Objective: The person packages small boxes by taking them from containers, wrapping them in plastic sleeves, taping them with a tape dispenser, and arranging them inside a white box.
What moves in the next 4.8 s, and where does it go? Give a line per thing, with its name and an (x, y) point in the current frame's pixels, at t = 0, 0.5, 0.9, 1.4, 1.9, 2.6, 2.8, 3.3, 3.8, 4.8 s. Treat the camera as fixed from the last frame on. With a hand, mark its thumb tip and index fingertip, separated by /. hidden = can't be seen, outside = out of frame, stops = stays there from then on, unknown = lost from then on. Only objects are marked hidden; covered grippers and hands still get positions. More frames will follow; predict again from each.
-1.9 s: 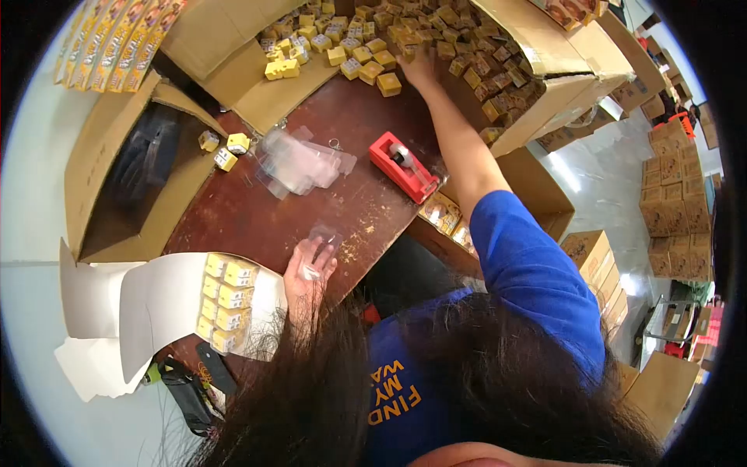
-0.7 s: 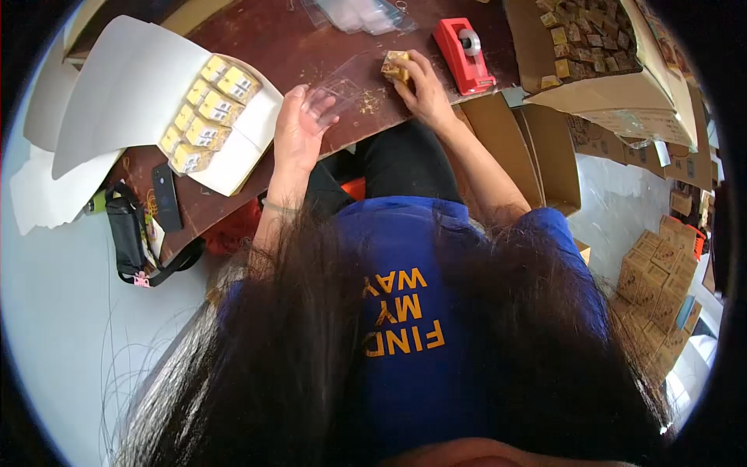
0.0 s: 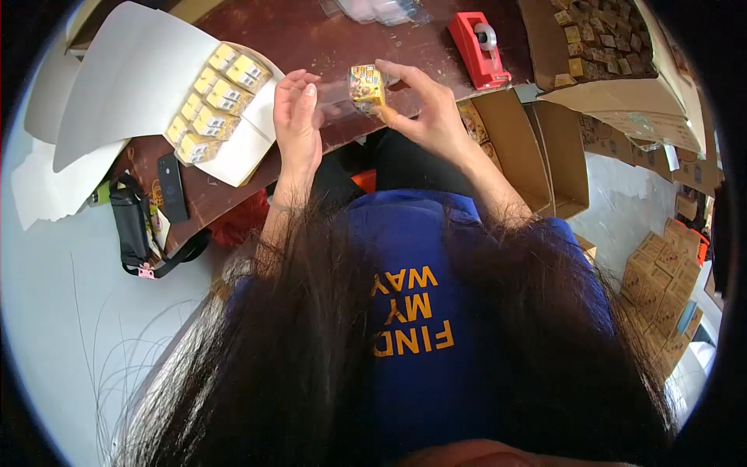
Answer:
clear plastic sleeve: (341, 96) (344, 99) (349, 114) (356, 105) (350, 119) (363, 64) (363, 67) (363, 63) (368, 89) (368, 92)
small yellow printed box: (366, 86) (369, 93) (375, 105) (378, 96) (343, 119) (359, 66) (360, 70) (360, 65) (366, 91) (367, 101)
small yellow and white box: hidden hidden hidden hidden hidden outside outside outside (389, 50) (367, 89)
left hand: (310, 90)/(306, 75) (318, 98)/(309, 79) (318, 105)/(312, 86) (331, 103)/(328, 82) (326, 101)/(339, 75) (371, 81)/(346, 53) (371, 82)/(346, 57) (372, 82)/(346, 57) (373, 108)/(357, 78) (373, 107)/(357, 79)
right hand: (382, 113)/(380, 68) (381, 117)/(382, 74) (391, 123)/(383, 82) (393, 121)/(387, 78) (382, 149)/(360, 122) outside outside outside (391, 58)/(393, 31) (374, 75)/(363, 70)

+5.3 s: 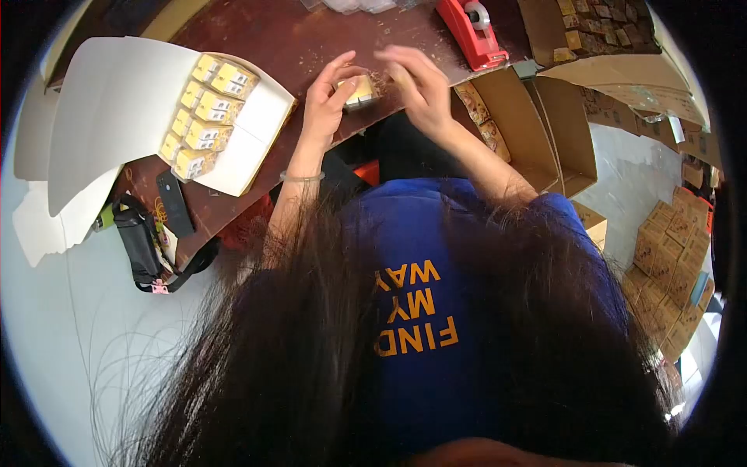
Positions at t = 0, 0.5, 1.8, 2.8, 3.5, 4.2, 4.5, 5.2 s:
clear plastic sleeve: (357, 91) (359, 97) (394, 69) (483, 64) (467, 71) (479, 69) (442, 46) (481, 57)
small yellow printed box: hidden hidden hidden hidden hidden (460, 68) (438, 44) (475, 57)
small yellow and white box: (357, 90) (359, 96) (394, 68) (483, 63) (467, 69) (489, 70) hidden hidden
left hand: (356, 79)/(357, 56) (349, 88)/(348, 67) (395, 77)/(400, 48) (478, 79)/(486, 56) (459, 56)/(467, 45) (434, 43)/(447, 36) (436, 44)/(439, 24) (468, 60)/(483, 43)
right hand: (381, 73)/(376, 60) (359, 88)/(349, 76) (441, 70)/(443, 44) (499, 73)/(495, 76) (467, 76)/(467, 62) (472, 80)/(483, 48) (502, 60)/(513, 40) (494, 73)/(489, 77)

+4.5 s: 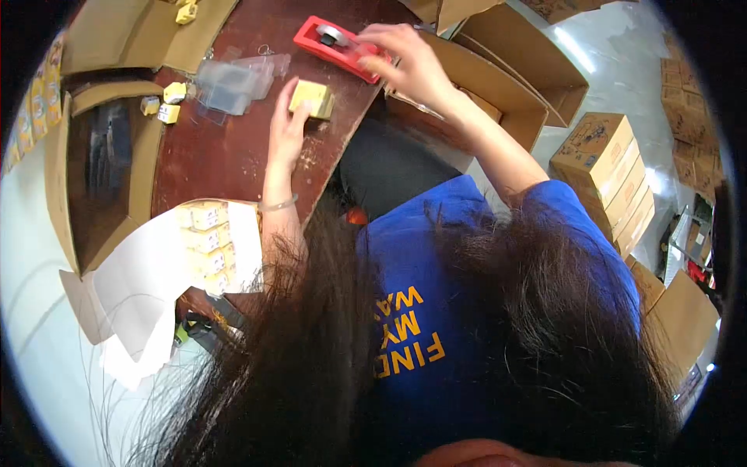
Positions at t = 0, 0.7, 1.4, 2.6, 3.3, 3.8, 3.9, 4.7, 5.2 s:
clear plastic sleeve: (312, 100) (348, 82) (336, 82) (231, 284) (236, 278) stops
small yellow printed box: (312, 98) (347, 82) (337, 80) hidden (244, 274) stops
clear plastic sleeve: hidden hidden hidden hidden (234, 83) (283, 199) (291, 203) (314, 230) (327, 245)
left hand: (309, 100)/(303, 77) (343, 91)/(348, 61) (336, 80)/(336, 60) (237, 291)/(230, 277) (267, 252)/(231, 246) (302, 220)/(304, 186) (302, 223)/(310, 193) (317, 242)/(324, 225) (337, 242)/(336, 220)
right hand: (360, 73)/(353, 46) (386, 74)/(387, 78) (351, 96)/(352, 68) (243, 279)/(227, 275) (223, 71)/(229, 69) (298, 211)/(288, 205) (305, 216)/(302, 215) (309, 257)/(300, 253) (306, 229)/(299, 225)

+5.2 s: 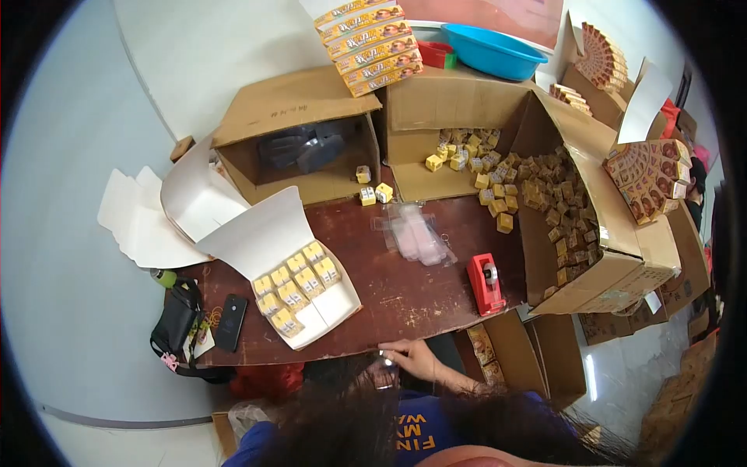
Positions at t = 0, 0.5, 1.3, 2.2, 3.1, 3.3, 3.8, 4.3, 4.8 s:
clear plastic sleeve: (384, 372) (386, 337) (395, 319) (407, 338) (389, 336) (387, 335) (382, 322) stops
small yellow printed box: hidden hidden hidden (462, 217) (405, 332) (403, 331) (417, 313) (399, 317) (398, 317)
left hand: (392, 376)/(402, 365) (391, 338)/(388, 313) (379, 301)/(387, 305) (391, 306)/(404, 310) (398, 340)/(401, 312) (396, 336)/(390, 305) (362, 305)/(371, 294) (361, 308)/(358, 288) (364, 316)/(363, 300)
right hand: (389, 351)/(384, 345) (393, 332)/(386, 322) (484, 220)/(488, 215) (466, 234)/(466, 210) (412, 329)/(400, 312) (415, 331)/(406, 304) (422, 325)/(420, 295) (403, 332)/(407, 301) (403, 332)/(407, 306)

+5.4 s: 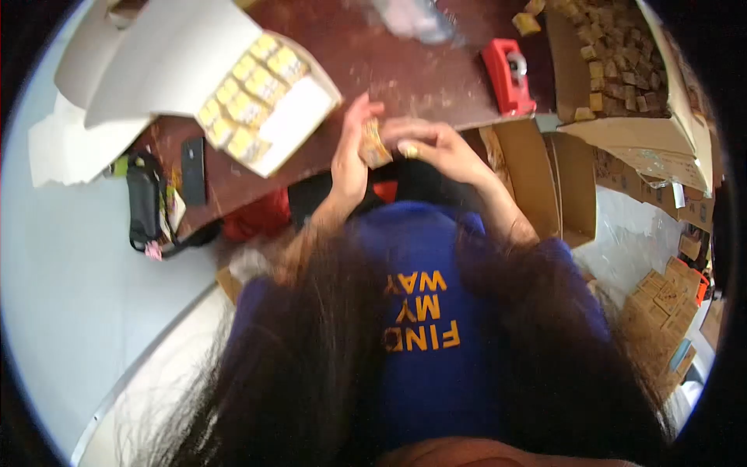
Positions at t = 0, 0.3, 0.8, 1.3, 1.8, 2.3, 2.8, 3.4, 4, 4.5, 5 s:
clear plastic sleeve: (378, 142) (402, 95) (401, 55) (402, 51) (409, 101) (399, 125) (402, 123) (401, 121) (391, 125) stops
small yellow printed box: (373, 144) (400, 96) (400, 57) (400, 53) (407, 105) (398, 127) (401, 126) (402, 131) hidden hidden hidden
small yellow and white box: hidden hidden outside outside (423, 78) (414, 97) (413, 85) (400, 118) (389, 122) stops
left hand: (361, 125)/(368, 99) (409, 111)/(401, 74) (410, 69)/(390, 42) (410, 68)/(385, 40) (411, 118)/(399, 88) (401, 144)/(392, 112) (402, 145)/(394, 113) (401, 126)/(395, 100) (389, 117)/(395, 96) (401, 144)/(397, 109) (409, 142)/(408, 108)
right hand: (401, 152)/(384, 143) (433, 72)/(418, 58) outside outside (441, 66)/(431, 43) (415, 106)/(415, 87) (421, 94)/(408, 62) (407, 111)/(396, 103) (399, 119)/(384, 104) (402, 120)/(393, 108) (399, 115)/(400, 99)

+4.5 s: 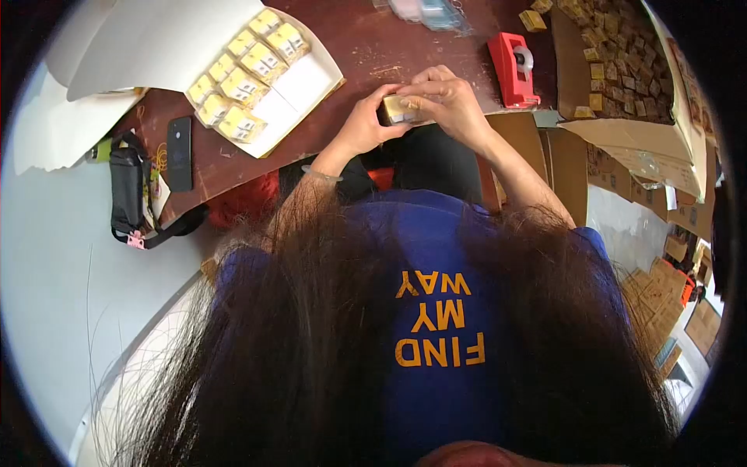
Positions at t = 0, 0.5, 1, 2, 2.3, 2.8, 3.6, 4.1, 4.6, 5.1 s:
clear plastic sleeve: (403, 110) (400, 107) (441, 78) (512, 92) (508, 94) (500, 102) (508, 99) (509, 100) (504, 93) (468, 107)
small yellow printed box: hidden hidden hidden hidden hidden hidden (509, 97) (510, 98) (505, 92) (472, 118)
small yellow and white box: (403, 109) (401, 106) (443, 98) (517, 92) (513, 93) (505, 104) hidden hidden hidden (468, 96)
left hand: (405, 129)/(404, 93) (414, 127)/(415, 93) (443, 82)/(446, 55) (516, 103)/(527, 89) (507, 96)/(514, 85) (497, 87)/(505, 81) (508, 105)/(520, 93) (510, 106)/(521, 95) (504, 93)/(514, 81) (450, 76)/(461, 85)
right hand: (411, 103)/(402, 90) (406, 99)/(407, 83) (455, 99)/(457, 74) (527, 117)/(523, 116) (517, 113)/(515, 107) (502, 119)/(506, 109) (544, 99)/(538, 98) (527, 107)/(523, 107) (510, 108)/(513, 96) (467, 133)/(482, 109)

